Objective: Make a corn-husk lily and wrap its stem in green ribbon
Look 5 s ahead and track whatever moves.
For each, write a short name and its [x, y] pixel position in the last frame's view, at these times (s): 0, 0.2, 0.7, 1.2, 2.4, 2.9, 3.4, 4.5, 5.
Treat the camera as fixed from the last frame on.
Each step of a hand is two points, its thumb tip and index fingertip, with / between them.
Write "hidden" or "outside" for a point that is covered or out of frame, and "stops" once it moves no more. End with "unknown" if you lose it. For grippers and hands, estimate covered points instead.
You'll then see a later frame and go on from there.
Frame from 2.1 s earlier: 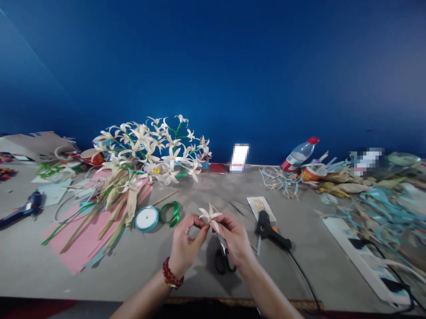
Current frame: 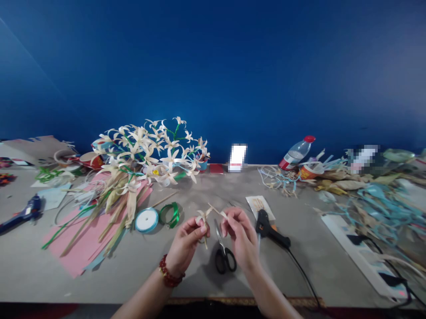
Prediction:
cream corn-husk lily: [204, 218] [204, 218] [207, 216] [207, 216] [207, 232] [212, 244] [213, 238] stops
left hand: [206, 227]/[203, 229] [206, 228]/[203, 230] [208, 225]/[205, 226] [207, 225]/[205, 225] [208, 241]/[209, 240] [209, 244]/[208, 248] [210, 239]/[209, 244] stops
right hand: [230, 215]/[228, 221] [227, 219]/[224, 222] [218, 229]/[215, 229] [217, 231]/[211, 230] [213, 243]/[216, 237] [217, 246]/[218, 244] [226, 244]/[221, 239] [222, 236]/[219, 239] [223, 236]/[218, 238]

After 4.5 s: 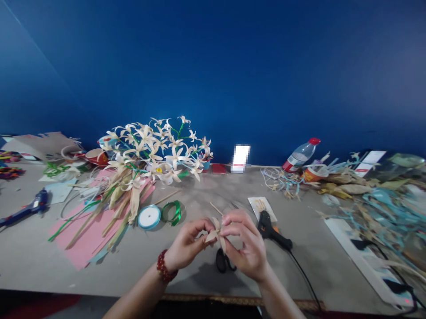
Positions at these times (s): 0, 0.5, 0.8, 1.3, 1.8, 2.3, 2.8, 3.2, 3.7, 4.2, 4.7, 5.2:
cream corn-husk lily: [216, 234] [215, 234] [214, 232] [207, 224] [207, 222] [207, 219] [205, 225] [202, 225] [206, 222] [208, 221] [208, 220] [211, 218]
black hot glue gun: [269, 230] [269, 230] [269, 230] [269, 230] [269, 230] [269, 230] [269, 230] [269, 230] [270, 230] [273, 226] [304, 214] [253, 256]
left hand: [214, 237]/[211, 241] [216, 236]/[211, 240] [215, 237]/[211, 238] [209, 232]/[209, 234] [209, 230]/[208, 230] [206, 229]/[207, 230] [205, 230]/[208, 234] [200, 228]/[205, 234] [203, 229]/[204, 230] [206, 228]/[205, 229] [207, 227]/[209, 231] [208, 228]/[209, 231]
right hand: [225, 234]/[222, 237] [225, 234]/[221, 236] [221, 238]/[220, 229] [221, 240]/[218, 235] [217, 238]/[215, 241] [219, 238]/[217, 237] [219, 241]/[213, 234] [248, 232]/[246, 226] [283, 245]/[278, 225] [280, 235]/[275, 225] [303, 217]/[295, 210] [240, 258]/[239, 257]

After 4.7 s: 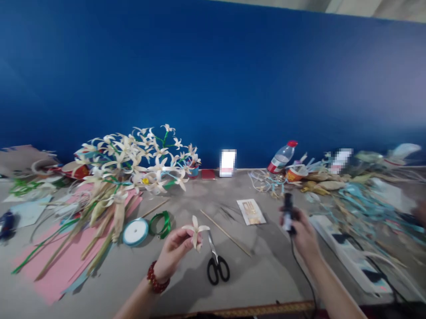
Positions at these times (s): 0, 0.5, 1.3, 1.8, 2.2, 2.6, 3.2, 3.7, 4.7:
cream corn-husk lily: [196, 230] [198, 228] [198, 230] [198, 230] [197, 229] [192, 227] [194, 223] [200, 223] [206, 228]
black hot glue gun: [288, 214] [241, 264] [226, 260] [225, 260] [223, 260] [231, 246] [262, 231] [262, 235] [262, 235]
left hand: [194, 238]/[197, 242] [196, 238]/[197, 242] [197, 239]/[198, 243] [198, 240]/[198, 242] [197, 240]/[196, 243] [194, 237]/[195, 244] [195, 233]/[194, 236] [199, 234]/[198, 235] [205, 242]/[205, 246]
right hand: [288, 217]/[281, 210] [229, 267]/[228, 266] [225, 260]/[223, 261] [224, 261]/[222, 262] [224, 261]/[223, 264] [233, 249]/[230, 246] [266, 235]/[262, 226] [209, 246]/[203, 248] [216, 232]/[213, 234]

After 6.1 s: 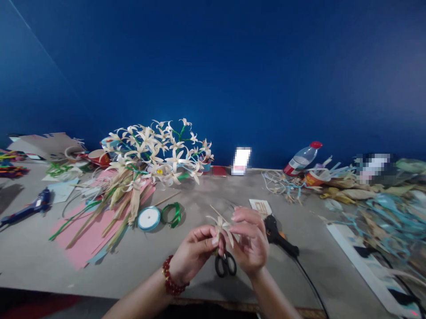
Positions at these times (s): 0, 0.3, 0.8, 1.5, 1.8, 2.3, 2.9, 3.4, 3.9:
cream corn-husk lily: [220, 225] [219, 223] [217, 241] [218, 242] [216, 239] [209, 214] [210, 213] [206, 214] [204, 219]
left hand: [219, 239]/[218, 243] [217, 236]/[216, 242] [213, 244]/[217, 252] [214, 246]/[218, 252] [213, 243]/[217, 248] [210, 224]/[208, 228] [211, 224]/[210, 230] [207, 225]/[206, 231] [205, 229]/[204, 234]
right hand: [229, 231]/[230, 231] [233, 231]/[234, 231] [220, 248]/[222, 237] [221, 247]/[221, 240] [222, 246]/[221, 237] [240, 220]/[234, 228] [254, 226]/[251, 224] [247, 228]/[246, 235] [258, 228]/[258, 245]

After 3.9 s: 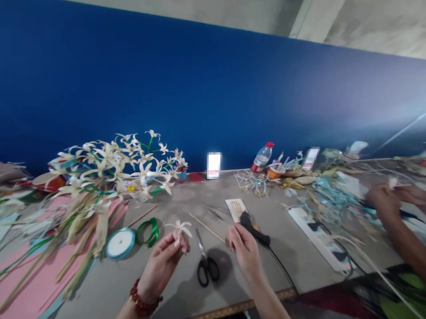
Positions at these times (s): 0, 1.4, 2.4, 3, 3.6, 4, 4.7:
cream corn-husk lily: [179, 229] [172, 236] [177, 235] [230, 213] [232, 209] [203, 209] [195, 221]
black hot glue gun: [251, 228] [248, 227] [252, 223] [251, 230] [311, 220] [256, 240] [228, 253]
small white glue-stained card: [236, 209] [236, 209] [241, 201] [237, 210] stops
left hand: [180, 240]/[180, 246] [170, 245]/[170, 250] [176, 245]/[176, 250] [232, 214]/[234, 217] [235, 213]/[236, 216] [203, 217]/[202, 222] [194, 233]/[192, 234]
right hand: [230, 226]/[233, 244] [249, 234]/[248, 233] [257, 231]/[254, 222] [258, 238]/[254, 229] [315, 224]/[302, 219] [244, 242]/[239, 246] [215, 253]/[218, 256]

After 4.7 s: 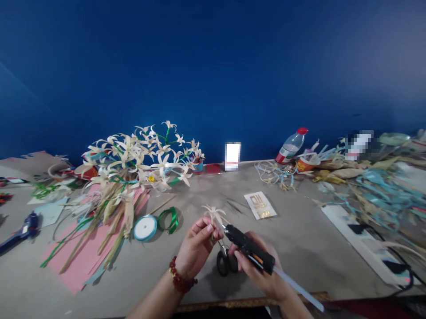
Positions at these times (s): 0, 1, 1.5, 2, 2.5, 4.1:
black hot glue gun: [249, 249] [237, 245] [238, 245] [237, 247] [243, 247] [247, 253]
left hand: [213, 227]/[211, 228] [212, 226]/[211, 227] [211, 227]/[211, 229] [212, 227]/[211, 228] [210, 229]/[212, 231] [216, 238]/[214, 243]
right hand: [236, 249]/[238, 252] [232, 248]/[235, 249] [233, 247]/[236, 251] [235, 250]/[237, 252] [240, 250]/[247, 255] [245, 249]/[248, 249]

